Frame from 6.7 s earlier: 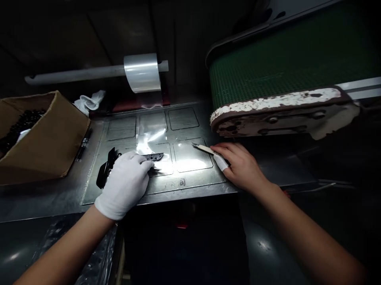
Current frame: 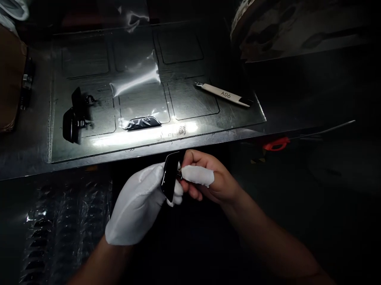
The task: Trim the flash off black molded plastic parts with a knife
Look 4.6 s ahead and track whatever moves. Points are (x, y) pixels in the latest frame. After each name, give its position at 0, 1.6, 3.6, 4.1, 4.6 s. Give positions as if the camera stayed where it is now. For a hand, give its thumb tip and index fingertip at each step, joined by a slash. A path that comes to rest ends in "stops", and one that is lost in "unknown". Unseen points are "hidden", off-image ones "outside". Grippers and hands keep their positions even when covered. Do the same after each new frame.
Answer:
utility knife with cream handle: (224, 94) (224, 94) (224, 94) (224, 94) (210, 105)
black molded plastic part: (170, 176) (169, 188) hidden hidden (152, 177)
left hand: (161, 164)/(182, 186) (161, 185)/(173, 165) unknown
right hand: (181, 170)/(186, 170) (191, 188)/(182, 180) unknown

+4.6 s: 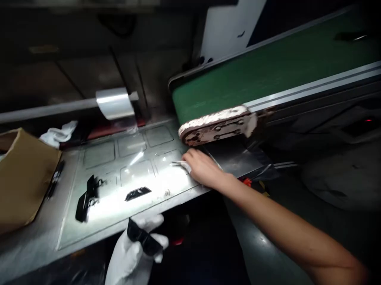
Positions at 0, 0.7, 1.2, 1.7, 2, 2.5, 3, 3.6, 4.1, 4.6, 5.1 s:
utility knife with cream handle: (186, 165) (173, 227) (170, 232) (170, 234) (172, 234) (185, 211) (174, 218) (172, 216) (170, 224) (173, 227) (173, 230)
black molded plastic part: (144, 237) (154, 238) (154, 242) (155, 239) (156, 237) (163, 232) (167, 240) (164, 244) (161, 241) (161, 241) (158, 236)
left hand: (142, 231)/(147, 215) (147, 243)/(161, 222) (148, 246)/(161, 224) (148, 240)/(163, 223) (152, 236)/(163, 222) (163, 232)/(170, 219) (170, 240)/(175, 228) (165, 243)/(173, 232) (162, 239)/(169, 224) (163, 240)/(166, 223) (159, 237)/(161, 221)
right hand: (193, 164)/(184, 161) (172, 257)/(164, 234) (171, 278)/(171, 237) (172, 263)/(177, 237) (173, 262)/(179, 236) (192, 215)/(175, 210) (186, 216)/(172, 215) (185, 213)/(177, 214) (182, 225)/(176, 224) (184, 228)/(176, 227) (188, 228)/(177, 229)

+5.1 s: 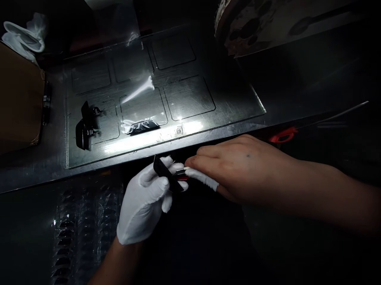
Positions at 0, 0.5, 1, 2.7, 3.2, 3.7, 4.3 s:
utility knife with cream handle: (185, 170) (187, 172) (185, 171) (227, 94) stops
red air blow gun: (283, 135) (283, 135) (283, 135) hidden hidden hidden (308, 138)
black molded plastic part: (167, 173) (163, 169) (157, 164) hidden hidden hidden (196, 178)
left hand: (169, 175)/(171, 160) (163, 169)/(167, 157) (155, 162)/(160, 154) (177, 157)/(178, 158) (183, 160)/(182, 161) (178, 156)/(178, 158) (200, 178)/(199, 168)

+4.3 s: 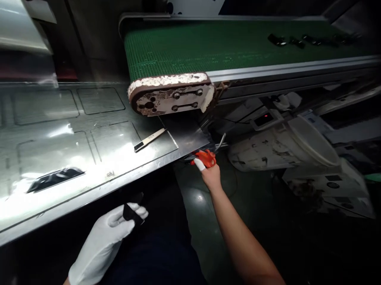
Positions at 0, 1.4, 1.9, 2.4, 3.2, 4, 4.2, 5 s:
utility knife with cream handle: (150, 139) (150, 139) (150, 139) (150, 139) (135, 138) (75, 156) (119, 149) (134, 131)
red air blow gun: (205, 158) hidden hidden (196, 159) stops
black molded plastic part: (133, 215) (50, 159) (53, 159) (57, 158) stops
left hand: (135, 214)/(137, 202) (8, 209)/outside (18, 200)/(12, 181) unknown
right hand: (198, 159)/(199, 155) (77, 154)/(69, 154) (70, 158)/(75, 156) (169, 138)/(149, 134) (143, 147)/(127, 136) (96, 150)/(66, 154) (142, 140)/(117, 143) (153, 140)/(140, 129)

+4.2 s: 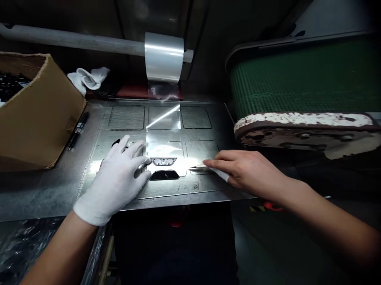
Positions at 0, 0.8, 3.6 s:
utility knife with cream handle: (204, 168) (223, 156) (229, 163)
clear protective film strip: (164, 127) (164, 127) (171, 116)
left hand: (151, 170)/(149, 167) (159, 182)/(166, 182) (172, 165)/(174, 166)
right hand: (232, 169)/(205, 163) (240, 172)/(230, 157) (184, 195)/(184, 192)

